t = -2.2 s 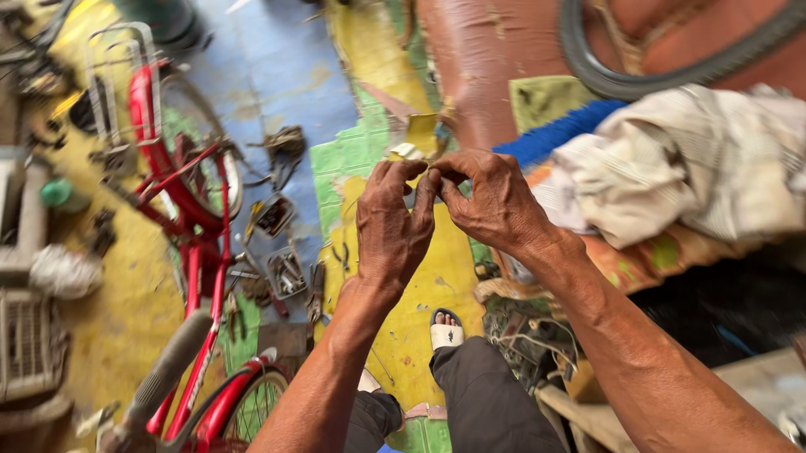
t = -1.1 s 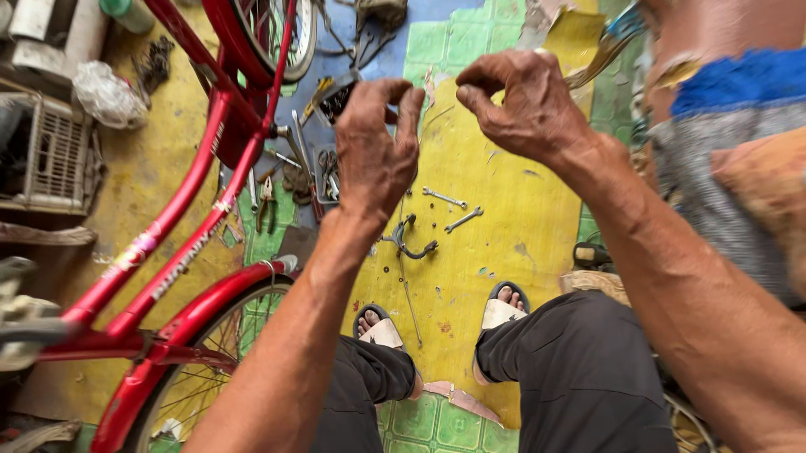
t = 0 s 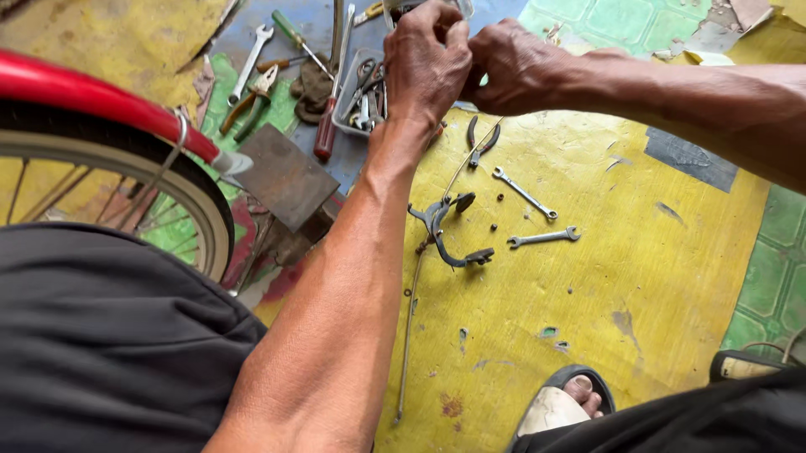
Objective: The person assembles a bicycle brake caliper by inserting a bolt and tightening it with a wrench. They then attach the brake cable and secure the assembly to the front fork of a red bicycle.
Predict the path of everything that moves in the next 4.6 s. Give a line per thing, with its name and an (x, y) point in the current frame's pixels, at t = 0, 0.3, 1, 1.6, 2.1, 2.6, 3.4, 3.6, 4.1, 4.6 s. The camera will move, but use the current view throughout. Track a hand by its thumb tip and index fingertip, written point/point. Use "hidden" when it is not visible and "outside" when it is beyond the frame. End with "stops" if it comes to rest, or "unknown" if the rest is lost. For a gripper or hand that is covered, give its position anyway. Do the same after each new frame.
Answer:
brake caliper body with pivot bolt and spring: (435, 216) (435, 216) (434, 214) (470, 112) (457, 125) (431, 156) (429, 165) (423, 166) (407, 157) (399, 160)
curved black brake arm with pad: (456, 262) (456, 262) (454, 256) (485, 138) (469, 150) (442, 194) (447, 188) (461, 179) (462, 256) (457, 254)
left hand: (466, 10)/(465, 12) (440, 118)/(435, 123) (436, 206)/(430, 230) (489, 79)/(485, 114) (465, 88)/(444, 119) (437, 158)/(433, 166) (433, 166)/(427, 170) (426, 169)/(424, 176) (411, 158)/(409, 165) (405, 160)/(405, 170)
right hand: (440, 91)/(444, 90) (426, 235)/(441, 224) (425, 227)/(439, 240) (456, 101)/(453, 96) (452, 118)/(447, 111) (435, 175)/(440, 167) (449, 176)/(447, 171) (464, 175)/(466, 175) (450, 247)/(475, 229) (403, 255)/(408, 261)

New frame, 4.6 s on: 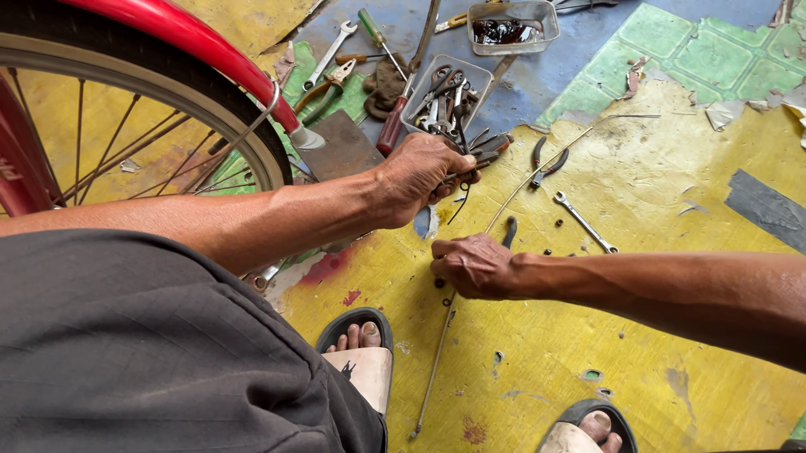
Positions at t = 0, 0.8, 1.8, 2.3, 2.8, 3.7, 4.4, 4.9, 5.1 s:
brake caliper body with pivot bolt and spring: (469, 157) (462, 153) (480, 157) (481, 166) (482, 179) (495, 185) (492, 173) (499, 167) (500, 167)
curved black brake arm with pad: (509, 237) (509, 237) (509, 237) (509, 237) (509, 237) (509, 267) (539, 196) (524, 175) (521, 177)
small dark washer: (440, 282) hidden (491, 164) (490, 175) hidden hidden hidden hidden hidden
left hand: (476, 160)/(473, 171) (469, 150)/(464, 166) (485, 149)/(476, 158) (481, 158)/(474, 165) (489, 168)/(481, 175) (493, 177)/(496, 179) (493, 164)/(491, 168) (504, 167)/(504, 177) (503, 167)/(499, 175)
right hand: (447, 267)/(452, 275) (483, 172)/(484, 182) (498, 169)/(494, 155) (499, 177)/(490, 163) (495, 193)/(490, 179) (531, 279)/(536, 285) (537, 209)/(536, 205) (524, 195)/(527, 187) (522, 202)/(526, 192)

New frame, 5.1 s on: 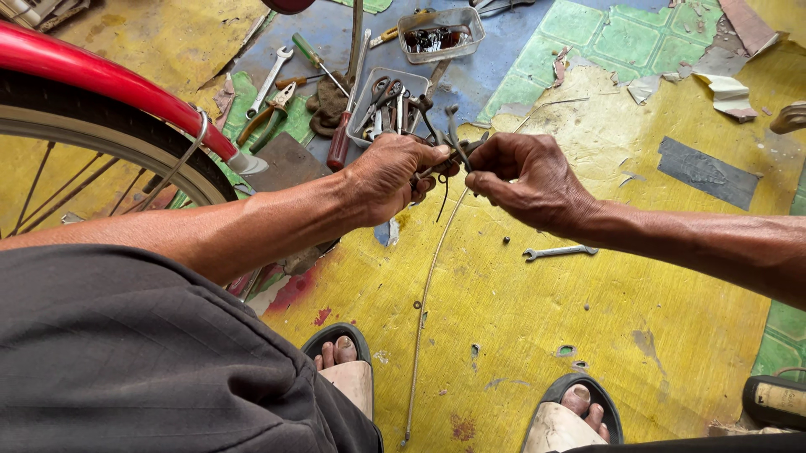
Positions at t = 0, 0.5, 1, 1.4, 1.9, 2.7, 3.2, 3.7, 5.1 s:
brake caliper body with pivot bolt and spring: (443, 151) (442, 152) (437, 161) (438, 178) (436, 164) (440, 174) (439, 202) (440, 200) (439, 209)
curved black brake arm with pad: (462, 154) (455, 160) (450, 169) (448, 183) (452, 186) (454, 197) (453, 220) (455, 219) (455, 227)
small dark nut: (510, 207) (510, 207) (510, 207) (510, 207) (510, 207) (510, 207) (480, 202) (450, 197) (450, 203)
left hand: (446, 150)/(444, 159) (441, 146)/(439, 157) (440, 132)/(440, 153) (445, 158)/(433, 165) (442, 151)/(427, 153) (446, 165)/(432, 169) (446, 191)/(437, 196) (446, 184)/(438, 191) (445, 192)/(442, 199)
right hand: (469, 179)/(472, 171) (463, 180)/(460, 173) (461, 184)/(455, 176) (455, 194)/(447, 187) (506, 183)/(502, 183) (526, 212)/(512, 204) (500, 219)/(502, 219) (456, 195)/(449, 190) (455, 209)/(454, 192)

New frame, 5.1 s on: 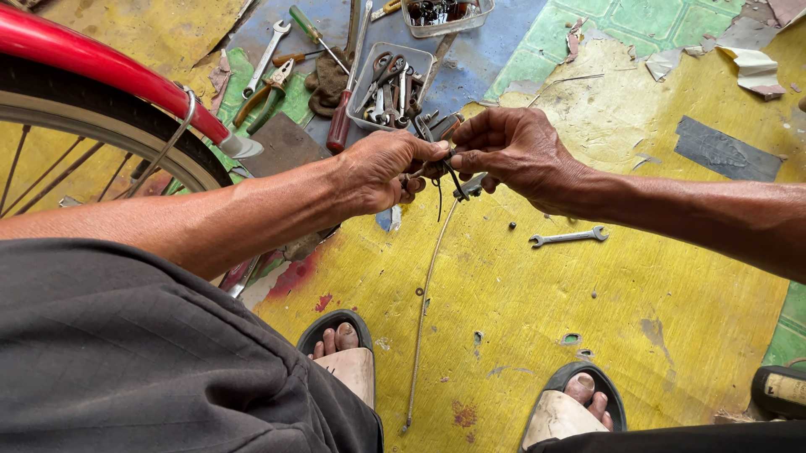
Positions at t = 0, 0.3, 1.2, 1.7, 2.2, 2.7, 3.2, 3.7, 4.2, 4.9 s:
right hand: (457, 161)/(456, 143) (457, 161)/(453, 144) (459, 159)/(450, 148) (459, 156)/(453, 148) (458, 152)/(450, 152) (461, 147)/(457, 155) (459, 138)/(477, 176) (471, 125)/(469, 158) (458, 135)/(477, 174) (470, 117)/(477, 153)

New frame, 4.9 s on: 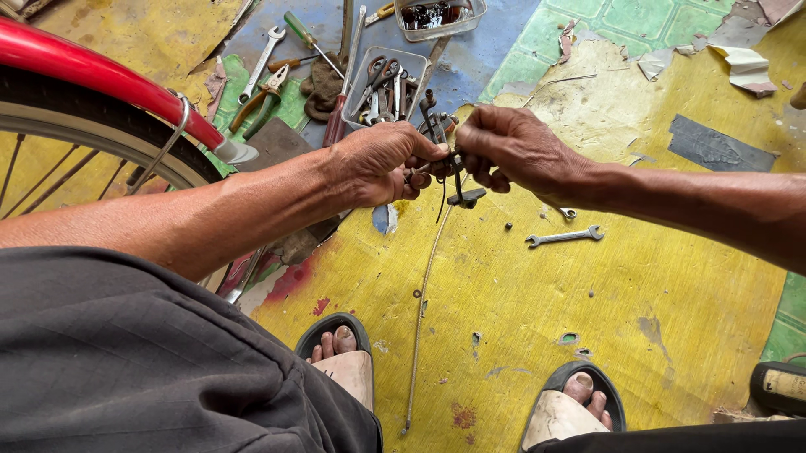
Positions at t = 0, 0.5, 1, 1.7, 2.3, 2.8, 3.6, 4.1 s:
brake caliper body with pivot bolt and spring: (446, 161) (445, 159) (448, 155) (459, 138) (466, 134) stops
curved black brake arm with pad: (458, 184) (460, 182) (465, 178) (478, 164) (487, 161) (492, 162) (485, 160) (484, 157)
left hand: (446, 149)/(440, 151) (445, 143)/(440, 148) (451, 140)/(446, 148) (462, 125)/(457, 131) (468, 121)/(459, 126) (473, 122)/(469, 132) (467, 121)/(457, 129) (463, 118)/(453, 126)
right hand: (464, 123)/(472, 158) (453, 134)/(469, 168) (453, 124)/(465, 162) (472, 113)/(481, 145) (481, 90)/(490, 136) (475, 99)/(481, 138) (482, 88)/(494, 134) (480, 86)/(492, 134)

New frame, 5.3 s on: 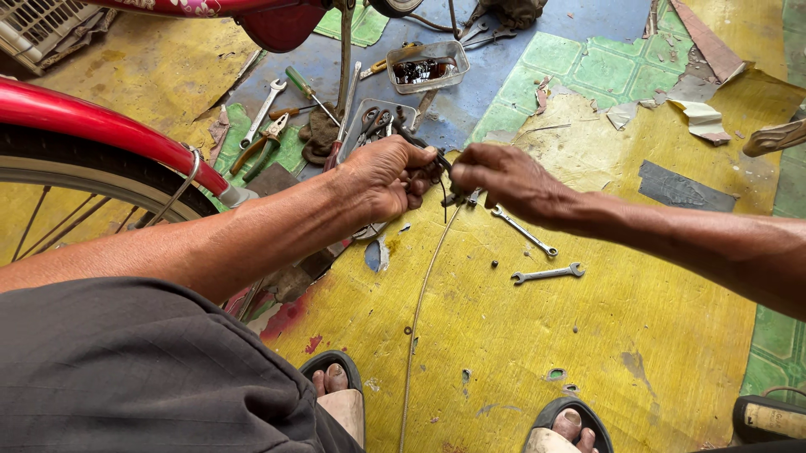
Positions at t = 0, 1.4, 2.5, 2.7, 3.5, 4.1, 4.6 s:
brake caliper body with pivot bolt and spring: (428, 151) (432, 133) (443, 107) (446, 104) (436, 109) (411, 139) (434, 164)
curved black brake arm with pad: (453, 180) (479, 147) (498, 130) (502, 128) (492, 132) (467, 158) (469, 181)
left hand: (436, 151)/(432, 155) (397, 135)/(409, 149) (426, 115)/(434, 136) (423, 120)/(436, 140) (403, 121)/(411, 134) (391, 135)/(406, 160) (430, 135)/(427, 160)
right hand: (453, 176)/(462, 183) (474, 164)/(469, 160) (489, 137)/(481, 140) (492, 134)/(483, 136) (486, 141)/(479, 144) (464, 170)/(464, 173) (458, 190)/(465, 184)

